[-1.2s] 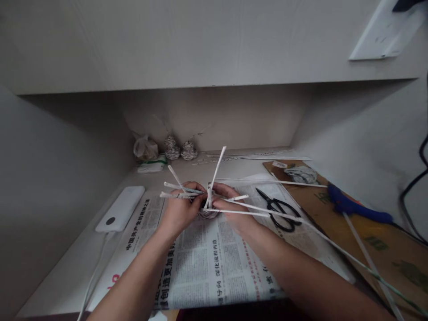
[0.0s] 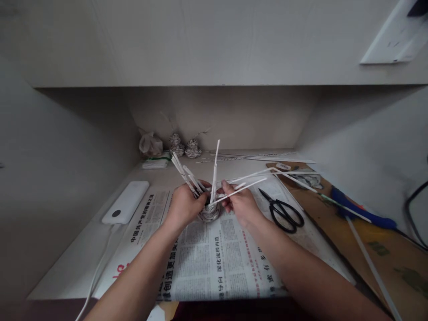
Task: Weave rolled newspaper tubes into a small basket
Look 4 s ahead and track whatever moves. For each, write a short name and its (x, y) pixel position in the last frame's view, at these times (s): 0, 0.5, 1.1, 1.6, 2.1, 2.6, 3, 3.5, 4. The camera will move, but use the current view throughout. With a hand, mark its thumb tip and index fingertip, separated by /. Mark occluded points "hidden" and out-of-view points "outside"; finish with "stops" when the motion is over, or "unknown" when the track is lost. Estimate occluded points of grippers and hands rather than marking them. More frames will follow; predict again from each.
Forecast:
small woven newspaper basket with protruding tubes: (209, 208) (209, 209) (210, 210) (211, 210) (212, 210) (212, 210) (213, 210) (216, 211) (218, 212)
left hand: (206, 193)/(210, 186) (205, 194)/(209, 192) (205, 195)/(210, 192) (208, 197)/(214, 196) (207, 198)/(214, 196) (208, 198)/(216, 196) (208, 198)/(218, 197) (216, 205)/(221, 200) (215, 205)/(224, 207)

